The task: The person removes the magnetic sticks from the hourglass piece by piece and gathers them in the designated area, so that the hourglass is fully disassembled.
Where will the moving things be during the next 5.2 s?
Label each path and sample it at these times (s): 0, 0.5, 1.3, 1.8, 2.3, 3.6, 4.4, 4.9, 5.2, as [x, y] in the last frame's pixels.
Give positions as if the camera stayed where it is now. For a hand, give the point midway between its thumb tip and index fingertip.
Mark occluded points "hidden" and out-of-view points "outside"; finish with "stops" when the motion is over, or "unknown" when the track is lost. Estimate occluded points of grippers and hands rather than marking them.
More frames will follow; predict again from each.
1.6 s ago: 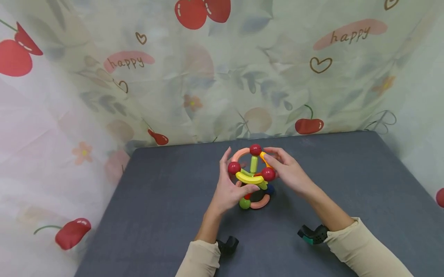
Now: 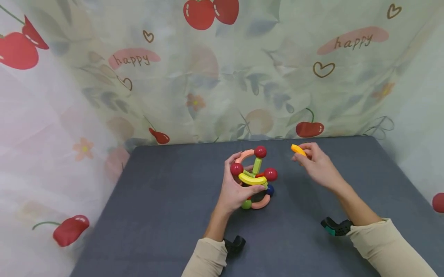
orange curved magnetic stick: [298, 150] [342, 171] [348, 178] stops
red magnetic ball: [260, 152] [260, 152] [260, 152] [262, 153] [270, 145] hidden [267, 149] stops
pink curved magnetic stick: [245, 155] [245, 155] [245, 155] [245, 155] [245, 155] [248, 155] [307, 147] [356, 171] [356, 173]
right hand: [293, 150] [339, 172] [271, 153] [255, 156] [261, 149] [247, 154] [304, 150] [354, 172] [339, 165]

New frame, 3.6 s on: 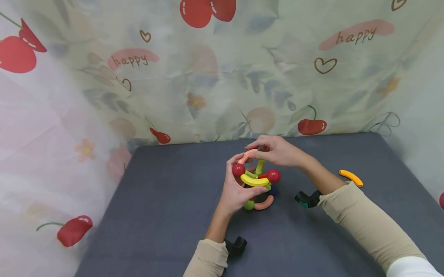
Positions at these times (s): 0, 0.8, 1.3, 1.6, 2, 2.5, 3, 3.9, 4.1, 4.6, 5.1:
pink curved magnetic stick: [248, 155] [309, 146] [360, 169] [360, 171] stops
red magnetic ball: [274, 176] [274, 176] [274, 176] [274, 176] [274, 176] [274, 174] [276, 168] [286, 142] [284, 144] stops
right hand: [248, 153] [306, 148] [358, 170] [342, 163] [280, 171] [267, 175] [265, 169] [279, 142] [280, 143] [276, 142] [263, 170]

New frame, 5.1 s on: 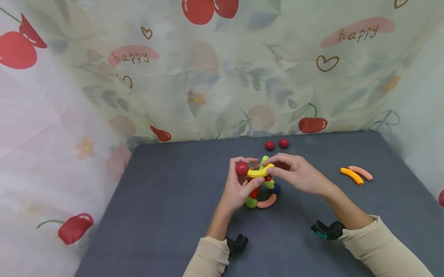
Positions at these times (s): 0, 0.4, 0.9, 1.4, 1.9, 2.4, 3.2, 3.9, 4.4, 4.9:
yellow curved magnetic stick: [261, 172] [279, 155] [337, 179] [337, 179] [341, 181] stops
red magnetic ball: [241, 168] [241, 168] [241, 168] [241, 168] [241, 168] [286, 131] [295, 146] stops
short light green magnetic stick: [254, 172] [254, 172] [254, 172] [254, 172] [256, 171] [257, 171] [258, 171] [205, 169] [183, 183] [186, 183]
left hand: [254, 168] [251, 166] [253, 166] [257, 170] [257, 172] [258, 172] [256, 168] [202, 166] [179, 181] [254, 172]
right hand: [265, 168] [283, 156] [338, 177] [334, 176] [254, 166] [283, 132] [270, 171] [259, 181] stops

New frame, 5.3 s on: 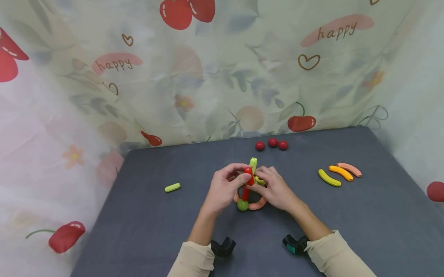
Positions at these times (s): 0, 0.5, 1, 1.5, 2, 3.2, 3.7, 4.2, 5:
short red magnetic stick: [249, 176] [167, 177] [165, 183] [162, 184] stops
short light green magnetic stick: [253, 164] [253, 164] [253, 164] [253, 164] [252, 161] [164, 195] [161, 196] stops
green magnetic ball: [248, 179] [248, 179] [248, 179] [248, 179] [248, 179] [248, 179] [250, 180] [251, 184] [268, 153]
left hand: [248, 170] [166, 173] [165, 176] [244, 156] [250, 154] [173, 180] [243, 179] [246, 186] [245, 186]
right hand: [247, 181] [245, 182] [246, 183] [247, 182] [247, 180] [245, 179] [245, 178] [243, 184] [264, 151]

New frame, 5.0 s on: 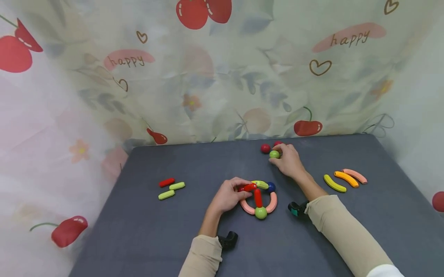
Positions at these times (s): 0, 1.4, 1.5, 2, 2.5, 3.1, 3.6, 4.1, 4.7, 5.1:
short red magnetic stick: [249, 187] [232, 170] [219, 167] [188, 169] [191, 170] stops
short red magnetic stick: [258, 198] [258, 198] [258, 198] [258, 198] [258, 198] [267, 199] [261, 193] [202, 175] [197, 180] [195, 182]
left hand: [251, 187] [234, 171] [221, 168] [187, 170] [197, 168] [261, 195] [260, 192] [204, 176] [201, 177] [252, 177]
right hand: [270, 154] [264, 185] [265, 185] [266, 184] stops

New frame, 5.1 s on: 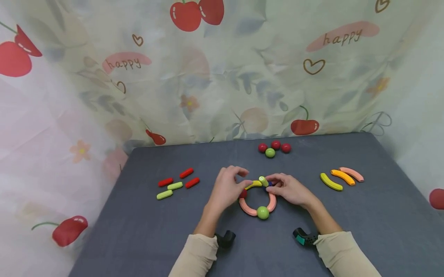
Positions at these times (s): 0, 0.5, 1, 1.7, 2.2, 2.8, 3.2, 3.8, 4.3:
short light green magnetic stick: [264, 181] [263, 180] [202, 169] [192, 176] stops
pink curved magnetic stick: [272, 202] [272, 202] [272, 202] [272, 202] [271, 199] [269, 192] [286, 185] [328, 185] [332, 188]
blue magnetic ball: [271, 184] [271, 184] [271, 184] [271, 184] [271, 184] [271, 184] [271, 184] [271, 184] [253, 183]
magnetic hourglass structure: [257, 199] [258, 200] [257, 199] [256, 198] [256, 197] [251, 196] [250, 197] stops
left hand: [248, 176] [264, 178] [205, 165] [194, 171] [242, 183] [246, 189] [244, 189] stops
right hand: [264, 182] [264, 182] [263, 183] [263, 182] [267, 183] [263, 188] [280, 183] [321, 183] [271, 180]

